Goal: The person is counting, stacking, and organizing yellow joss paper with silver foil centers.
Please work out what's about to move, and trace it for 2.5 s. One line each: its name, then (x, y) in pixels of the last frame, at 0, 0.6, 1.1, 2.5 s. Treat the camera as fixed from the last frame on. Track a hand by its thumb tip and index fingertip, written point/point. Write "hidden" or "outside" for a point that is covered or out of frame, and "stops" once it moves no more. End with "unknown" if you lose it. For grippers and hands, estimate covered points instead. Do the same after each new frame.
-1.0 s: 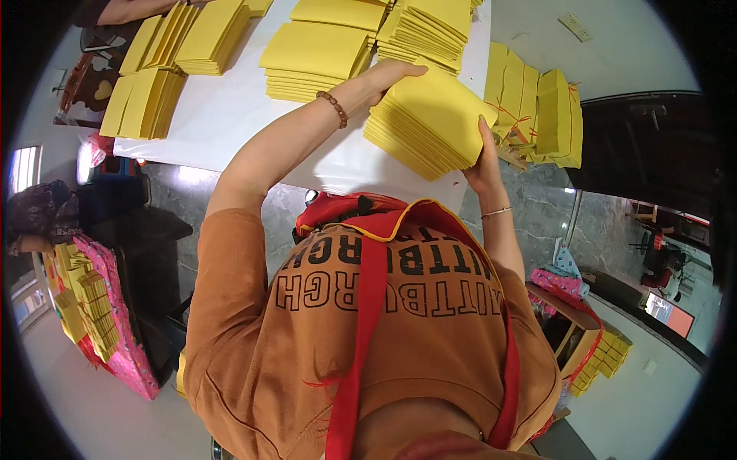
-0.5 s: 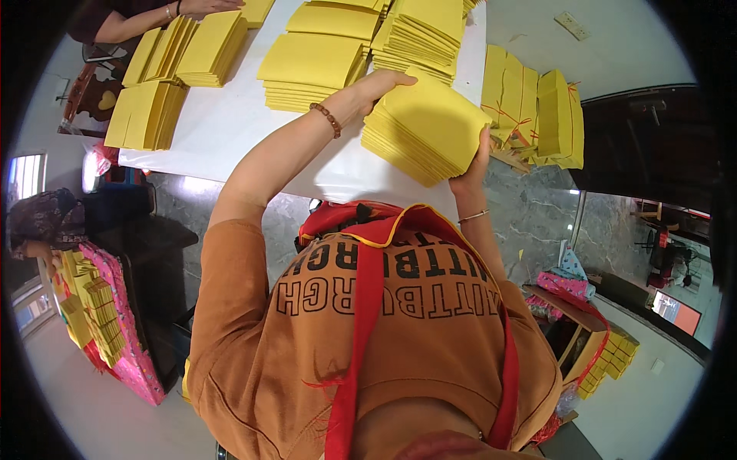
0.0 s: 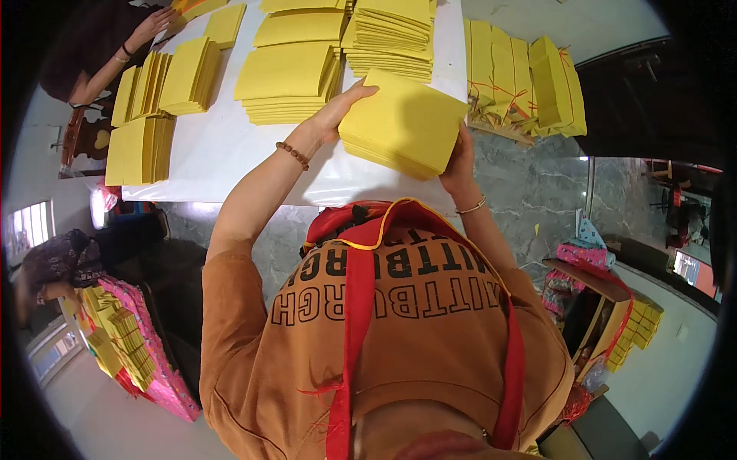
left hand: (377, 89)/(385, 90) (347, 117)/(344, 104) (373, 203)/(371, 200) (435, 75)/(435, 78)
right hand: (462, 122)/(442, 111) (420, 143)/(417, 122) (422, 139)/(417, 117) (443, 116)/(421, 89)

